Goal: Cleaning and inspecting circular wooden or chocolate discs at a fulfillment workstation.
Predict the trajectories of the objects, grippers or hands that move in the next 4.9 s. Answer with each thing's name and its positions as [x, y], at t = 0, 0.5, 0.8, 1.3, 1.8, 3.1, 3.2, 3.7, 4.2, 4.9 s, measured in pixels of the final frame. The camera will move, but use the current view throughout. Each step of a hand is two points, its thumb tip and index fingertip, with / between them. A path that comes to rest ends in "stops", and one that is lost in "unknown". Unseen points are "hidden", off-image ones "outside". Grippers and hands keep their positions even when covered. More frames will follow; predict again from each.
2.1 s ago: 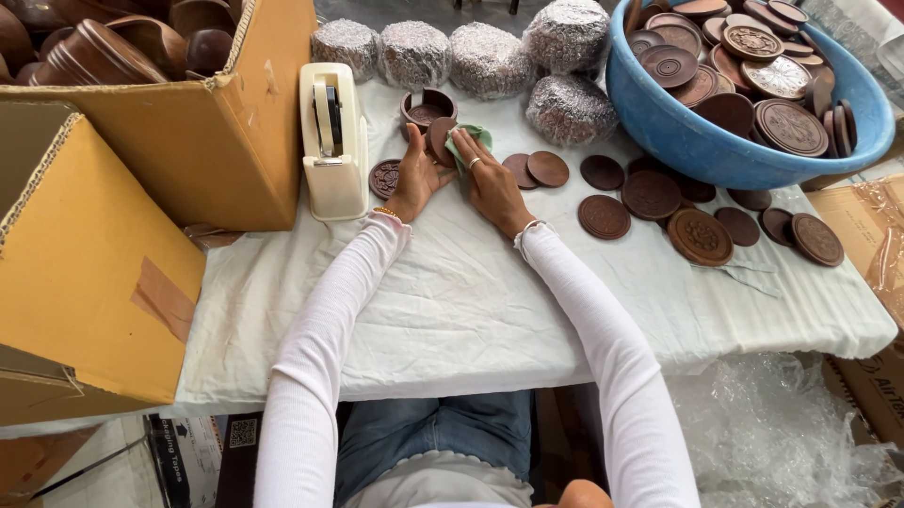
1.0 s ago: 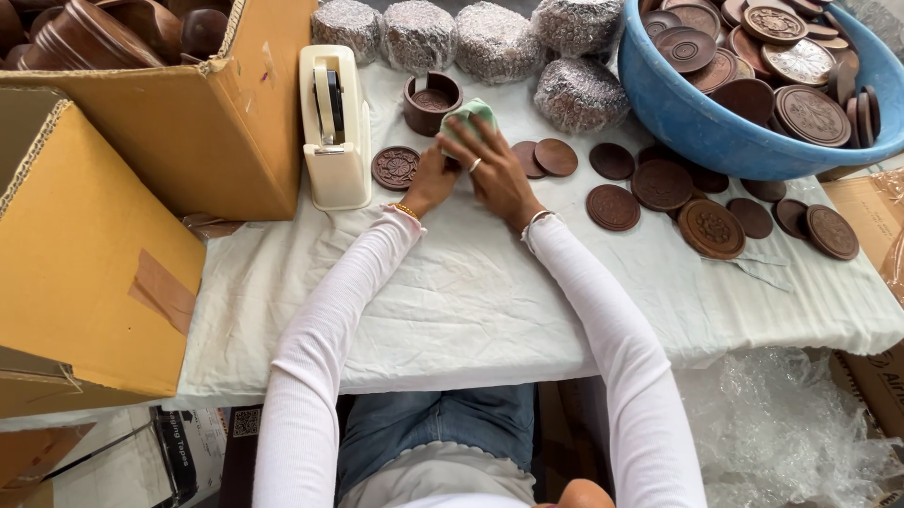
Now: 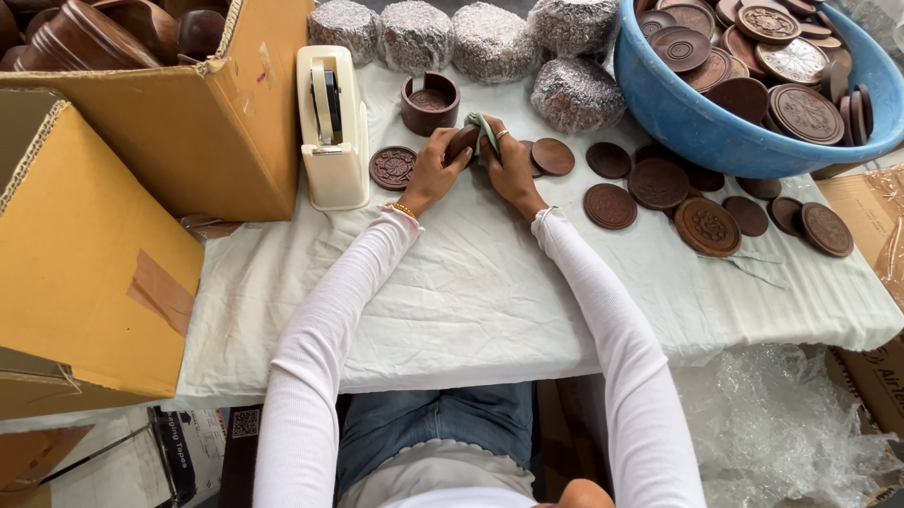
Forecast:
green cleaning cloth: [483, 134] [473, 126] [455, 136] [478, 126] [480, 132] [472, 124] [468, 128] [490, 139] [499, 124] [454, 151]
left hand: [471, 150]/[465, 130] [466, 159]/[464, 142] [451, 166]/[440, 142] [468, 157]/[465, 137] [468, 156]/[456, 138] [463, 156]/[455, 136] [460, 160]/[453, 129] [480, 162]/[462, 109] [479, 151]/[464, 108] [437, 129]/[465, 132]
right hand: [481, 141]/[480, 113] [475, 154]/[472, 110] [466, 161]/[442, 128] [483, 152]/[477, 115] [478, 146]/[485, 112] [470, 149]/[463, 114] [468, 147]/[458, 118] [486, 130]/[488, 118] [495, 125]/[506, 110] [452, 169]/[449, 142]

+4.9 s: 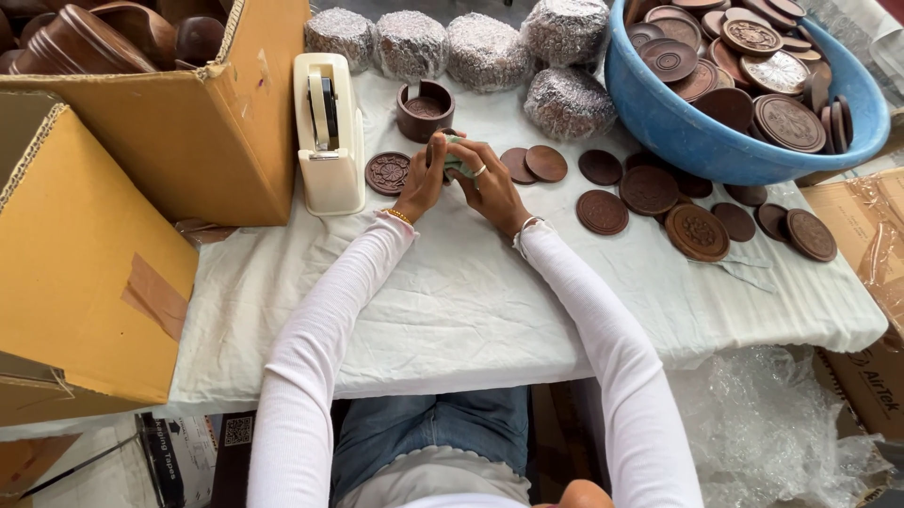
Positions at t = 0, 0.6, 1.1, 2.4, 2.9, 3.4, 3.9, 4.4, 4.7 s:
green cleaning cloth: [453, 155] [461, 153] [478, 145] [458, 148] [459, 144] [475, 145] [459, 152] [463, 159] [469, 155]
dark carved wooden coaster: [444, 152] [444, 152] [462, 142] [450, 161] [452, 164] [456, 159] [444, 155] [443, 156] [452, 159]
left hand: [436, 133]/[463, 136] [450, 141]/[458, 155] [448, 134]/[467, 113] [440, 130]/[456, 161] [439, 132]/[459, 159] [439, 129]/[458, 160] [429, 124]/[455, 159] [433, 130]/[453, 162] [445, 135]/[457, 141]
right hand: [451, 173]/[449, 146] [460, 158]/[464, 135] [475, 145]/[484, 126] [463, 159]/[463, 133] [465, 159]/[464, 137] [472, 152]/[471, 123] [464, 168]/[448, 130] [460, 172]/[458, 147] [463, 165]/[465, 137]

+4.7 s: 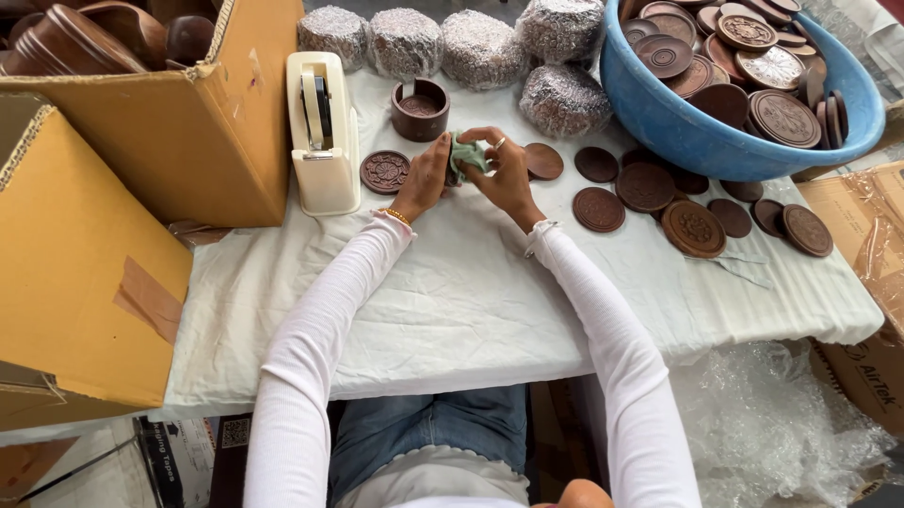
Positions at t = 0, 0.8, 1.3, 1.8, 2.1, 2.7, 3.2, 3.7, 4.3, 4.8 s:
green cleaning cloth: [468, 155] [459, 173] [465, 177] [458, 173] [461, 182] [464, 180] [465, 173] [474, 146] [461, 161] [472, 160]
left hand: [443, 135]/[456, 141] [438, 134]/[451, 143] [443, 135]/[452, 140] [437, 134]/[454, 136] [445, 138]/[455, 140] [441, 135]/[455, 137] [442, 136]/[456, 139] [439, 138]/[453, 136] [436, 136]/[453, 149] [437, 137]/[461, 162]
right hand: [462, 165]/[464, 137] [456, 178]/[454, 155] [460, 187]/[456, 167] [452, 182]/[455, 156] [455, 190]/[452, 170] [450, 181]/[460, 162] [453, 172]/[465, 161] [469, 159]/[480, 148] [465, 166]/[458, 139] [472, 161]/[466, 147]

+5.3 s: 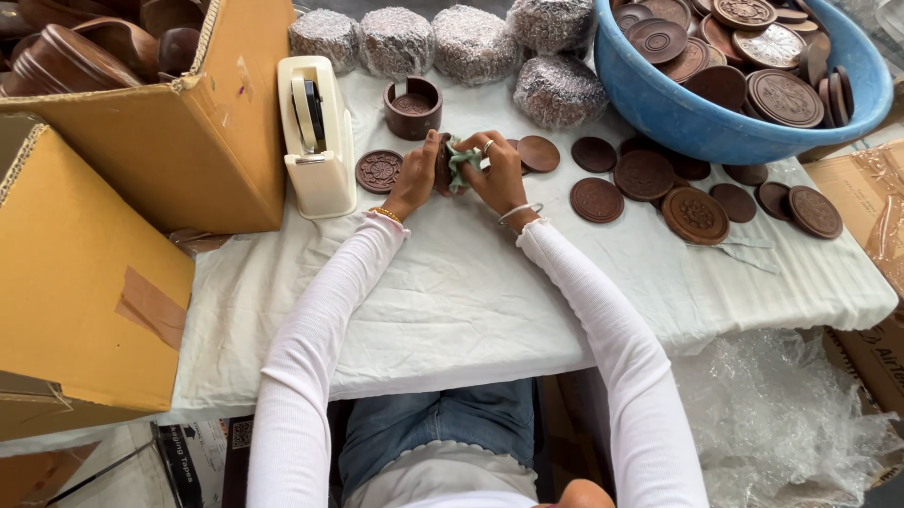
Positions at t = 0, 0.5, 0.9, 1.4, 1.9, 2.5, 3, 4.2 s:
green cleaning cloth: [460, 162] [457, 166] [452, 165] [465, 154] [455, 159] [448, 171] [441, 186] [461, 161]
left hand: [430, 130]/[457, 160] [429, 133]/[449, 154] [429, 131]/[454, 161] [430, 130]/[460, 159] [428, 129]/[455, 165] [423, 133]/[447, 152] [414, 133]/[441, 149] [428, 134]/[450, 156]
right hand: [463, 161]/[458, 145] [457, 164]/[450, 147] [453, 170]/[446, 151] [462, 160]/[457, 144] [454, 165]/[449, 150] [443, 180]/[442, 162] [443, 186]/[437, 168] [461, 163]/[463, 146]

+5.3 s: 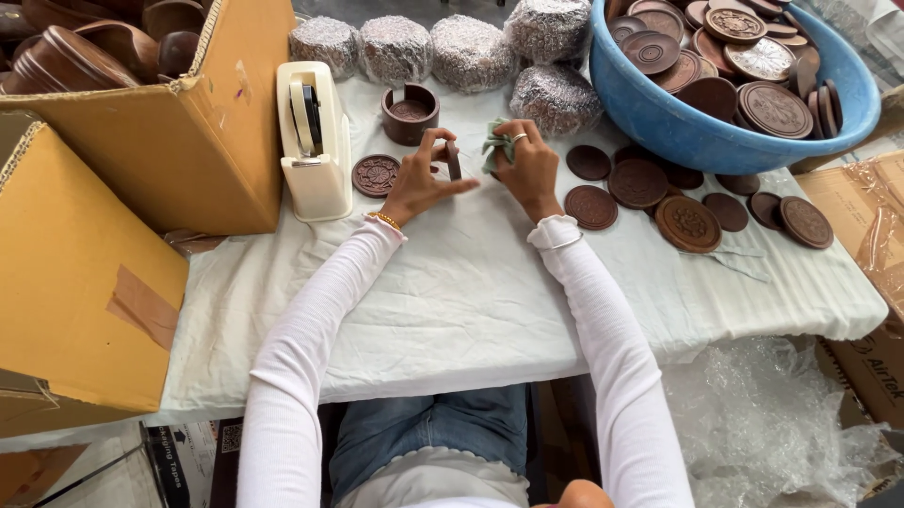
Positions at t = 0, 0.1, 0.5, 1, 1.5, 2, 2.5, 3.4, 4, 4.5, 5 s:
green cleaning cloth: [497, 144] [500, 146] [485, 151] [480, 154] [484, 155] [483, 149] [555, 113] [481, 167] [486, 154] [461, 164] [466, 160]
dark carved wooden coaster: [452, 161] [451, 166] [430, 187] [419, 119] [422, 99] [425, 101] [427, 111] stops
dark brown wooden coaster: [509, 160] [509, 160] hidden hidden hidden hidden [519, 163] [473, 154] [475, 161] [485, 154] [477, 154]
left hand: [474, 173]/[451, 138] [479, 189]/[449, 139] [439, 220]/[431, 149] [429, 156]/[409, 94] [434, 115]/[394, 59] [435, 120]/[404, 76] [524, 182]/[506, 143] [453, 144]/[459, 137] [460, 151]/[464, 141] [467, 179]/[468, 142] [467, 176]/[468, 145]
right hand: [498, 143]/[501, 132] [505, 146]/[506, 134] [492, 151]/[489, 139] [488, 154]/[483, 146] [488, 156]/[483, 147] [491, 151]/[485, 141] [559, 111]/[570, 95] [483, 178]/[470, 161] [489, 168]/[485, 148] [469, 178]/[459, 168] [478, 175]/[464, 160]

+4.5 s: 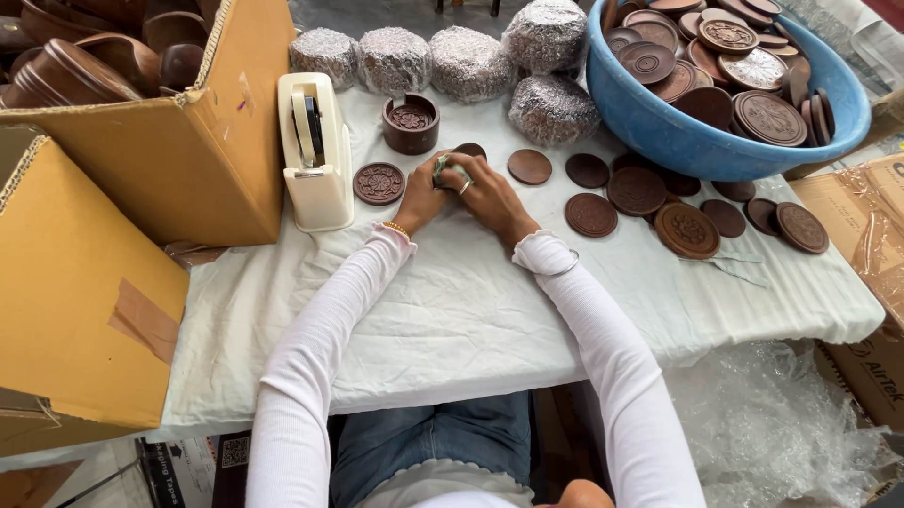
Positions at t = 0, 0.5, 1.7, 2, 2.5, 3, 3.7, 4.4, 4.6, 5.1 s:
green cleaning cloth: [445, 171] [450, 167] [456, 161] [472, 158] [453, 161] [448, 161] [448, 161] [446, 160] [443, 158] [451, 166]
dark brown wooden coaster: [466, 161] [459, 161] [457, 165] [453, 166] [446, 174] [446, 175] [446, 176] hidden hidden hidden
left hand: [452, 185]/[453, 149] [452, 183]/[453, 152] [452, 184]/[452, 162] [452, 185]/[454, 162] [454, 184]/[452, 164] stops
right hand: [453, 185]/[443, 174] [463, 182]/[448, 167] [456, 178]/[442, 158] [472, 160]/[472, 133] [463, 165]/[446, 136] [451, 179]/[429, 151] [464, 172]/[445, 134] [448, 178]/[438, 141] [444, 175]/[432, 137] [467, 184]/[435, 156]

